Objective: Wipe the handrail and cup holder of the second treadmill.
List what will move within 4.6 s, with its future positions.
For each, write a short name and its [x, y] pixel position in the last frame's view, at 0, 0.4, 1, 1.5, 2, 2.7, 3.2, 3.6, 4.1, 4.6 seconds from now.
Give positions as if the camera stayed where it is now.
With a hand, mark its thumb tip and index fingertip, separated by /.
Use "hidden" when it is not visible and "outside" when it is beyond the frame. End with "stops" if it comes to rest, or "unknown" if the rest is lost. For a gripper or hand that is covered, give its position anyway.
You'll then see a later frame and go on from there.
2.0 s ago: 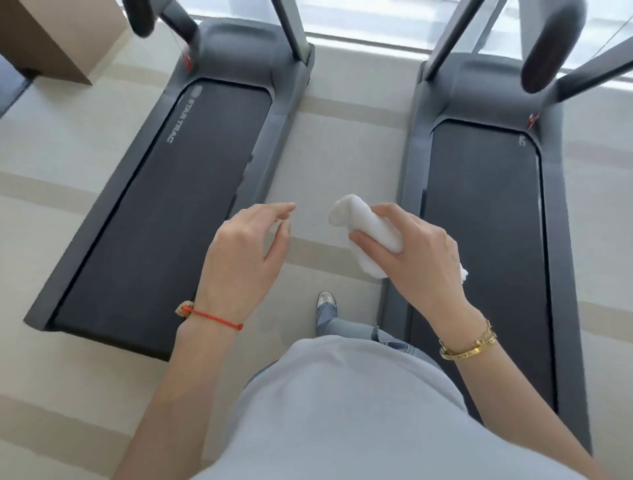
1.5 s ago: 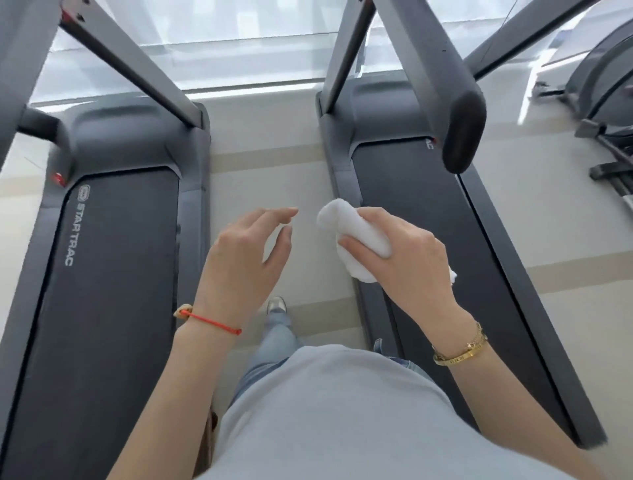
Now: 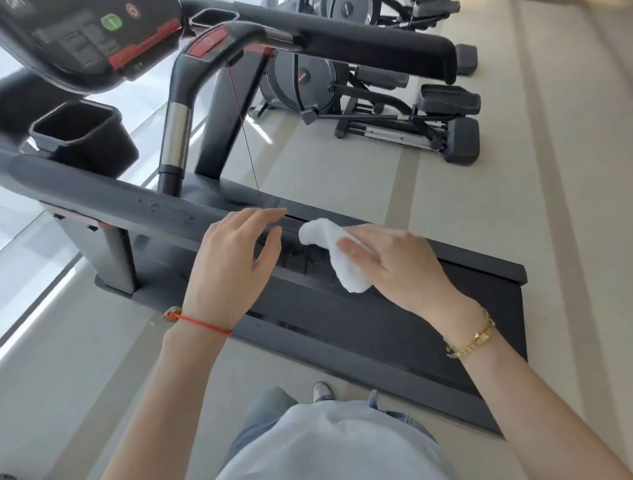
white cleaning cloth: [341, 252] [313, 245] [326, 259] [322, 258] [374, 272] [375, 274] [356, 266] [268, 235] [137, 193] [110, 191]
left hand: [273, 230]/[281, 213] [240, 221]/[249, 207] [212, 218]/[227, 210] [209, 223]/[225, 215] [254, 234]/[268, 224] [268, 238]/[279, 232] [264, 237]/[275, 227] [175, 207]/[188, 192] [31, 169]/[48, 160] [24, 162]/[43, 155]
right hand: [344, 233]/[331, 234] [278, 250]/[282, 220] [304, 242]/[305, 225] [297, 230]/[304, 237] [366, 246]/[364, 269] [384, 262]/[382, 251] [326, 249]/[342, 239] [228, 231]/[252, 210] [91, 193]/[119, 170] [73, 183]/[101, 166]

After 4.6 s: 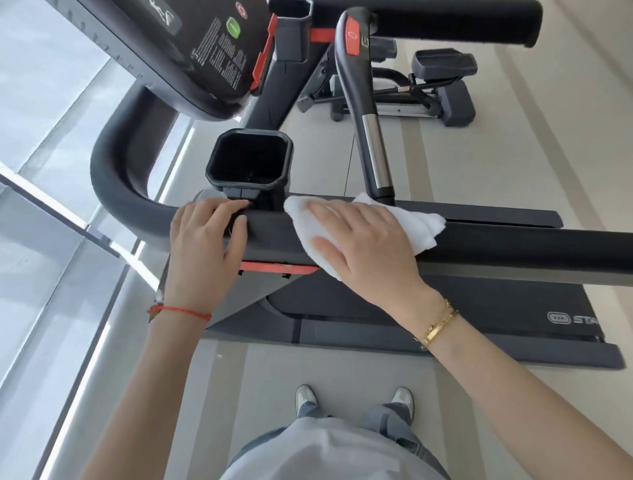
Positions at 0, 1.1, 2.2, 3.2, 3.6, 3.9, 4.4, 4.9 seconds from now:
white cleaning cloth: [358, 230] [338, 228] [440, 237] outside outside outside outside outside
left hand: [238, 218]/[244, 205] [240, 215]/[244, 204] [324, 223]/[328, 214] [600, 233]/[587, 238] [616, 232]/[601, 237] stops
right hand: [321, 230]/[321, 203] [290, 216]/[304, 200] [398, 228]/[408, 211] outside outside outside outside outside

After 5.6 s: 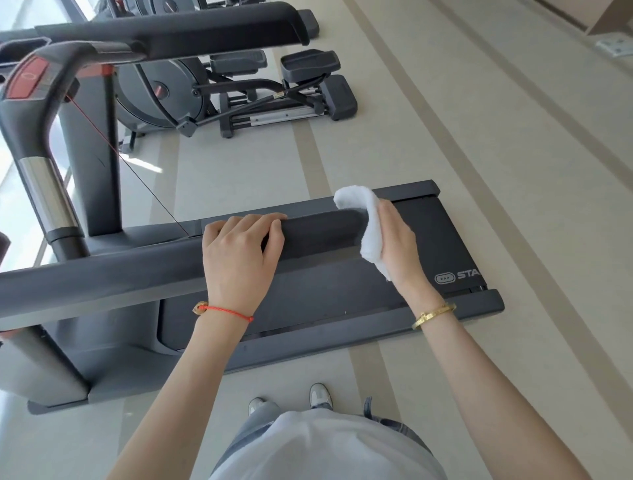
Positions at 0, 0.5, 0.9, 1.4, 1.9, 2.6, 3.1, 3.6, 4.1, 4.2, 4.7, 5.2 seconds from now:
white cleaning cloth: [368, 224] [361, 218] [346, 228] [362, 220] [337, 215] [256, 236] [155, 258] [42, 273] outside outside outside outside
left hand: [266, 219]/[279, 221] [266, 218]/[279, 221] [265, 218]/[278, 220] [266, 217]/[279, 220] [266, 220]/[277, 222] [147, 244]/[159, 241] [12, 276]/[28, 265] outside outside outside outside outside
right hand: [376, 225]/[347, 198] [358, 189]/[355, 217] [326, 208]/[320, 209] [371, 214]/[344, 197] [333, 190]/[337, 217] [204, 227]/[229, 228] [102, 249]/[132, 240] outside/[4, 259] outside outside outside outside

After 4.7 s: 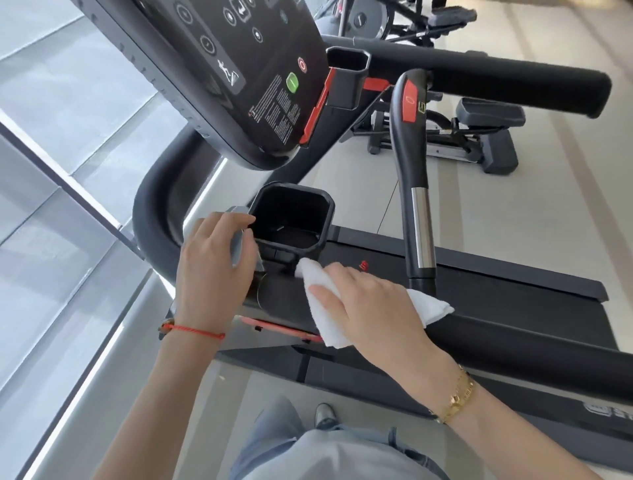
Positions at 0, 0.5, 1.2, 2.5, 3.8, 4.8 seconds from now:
white cleaning cloth: [356, 304] [350, 218] [319, 211] [326, 215] [301, 232] [319, 228]
left hand: [242, 234]/[250, 223] [248, 200]/[252, 182] [261, 207]/[265, 190] [260, 205]/[265, 192] [256, 200]/[266, 190] [254, 200]/[263, 190]
right hand: [316, 285]/[332, 286] [358, 179]/[355, 203] [310, 203]/[303, 184] [306, 199]/[310, 200] [256, 243]/[289, 256] [305, 226]/[323, 184]

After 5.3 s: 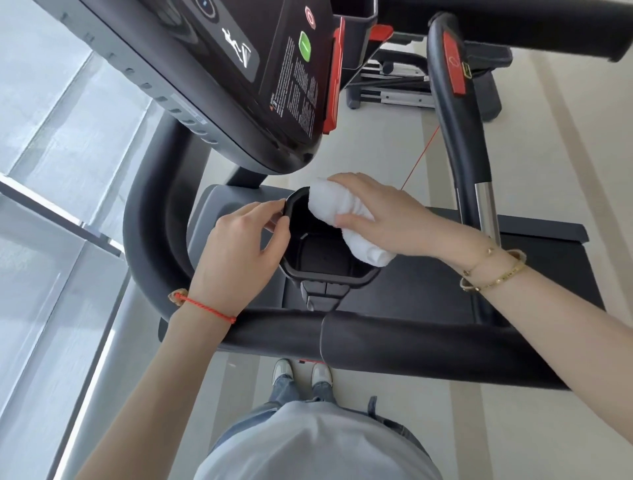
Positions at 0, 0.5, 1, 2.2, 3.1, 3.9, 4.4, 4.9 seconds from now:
white cleaning cloth: [348, 220] [332, 216] [331, 216] [363, 244] [367, 242] [339, 214] [368, 244] [359, 255]
left hand: [283, 215]/[287, 198] [283, 216]/[285, 196] [285, 218]/[287, 199] [297, 235]/[294, 187] [297, 233]/[296, 187] [296, 232]/[291, 186] [297, 232]/[292, 186] [287, 222]/[289, 185]
right hand: [335, 213]/[329, 175] [321, 203]/[315, 179] [312, 202]/[312, 183] [350, 230]/[364, 191] [355, 227]/[373, 199] [316, 207]/[319, 189] [386, 251]/[359, 212] [345, 296]/[350, 279]

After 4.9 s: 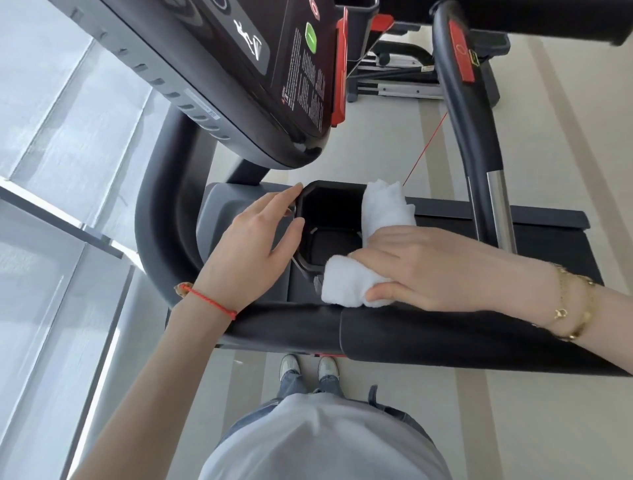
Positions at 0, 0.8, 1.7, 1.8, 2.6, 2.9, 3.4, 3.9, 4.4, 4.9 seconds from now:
white cleaning cloth: [374, 247] [376, 241] [377, 238] [377, 230] [358, 215] [337, 209] [348, 214] [381, 236] [360, 247] [357, 251]
left hand: [299, 217]/[300, 180] [299, 218]/[301, 181] [297, 218]/[299, 181] [298, 218]/[300, 182] [299, 221]/[300, 185] [299, 221]/[298, 188] [300, 221]/[299, 191] [299, 220]/[298, 190] [276, 225]/[297, 201] [257, 224]/[277, 199]
right hand: [362, 289]/[364, 272] [355, 285]/[364, 255] [367, 236]/[373, 201] [363, 219]/[374, 195] [355, 205]/[334, 168] [332, 193]/[295, 170] [337, 196]/[307, 166] [383, 214]/[351, 186] [306, 252]/[325, 254] [286, 245]/[313, 242]

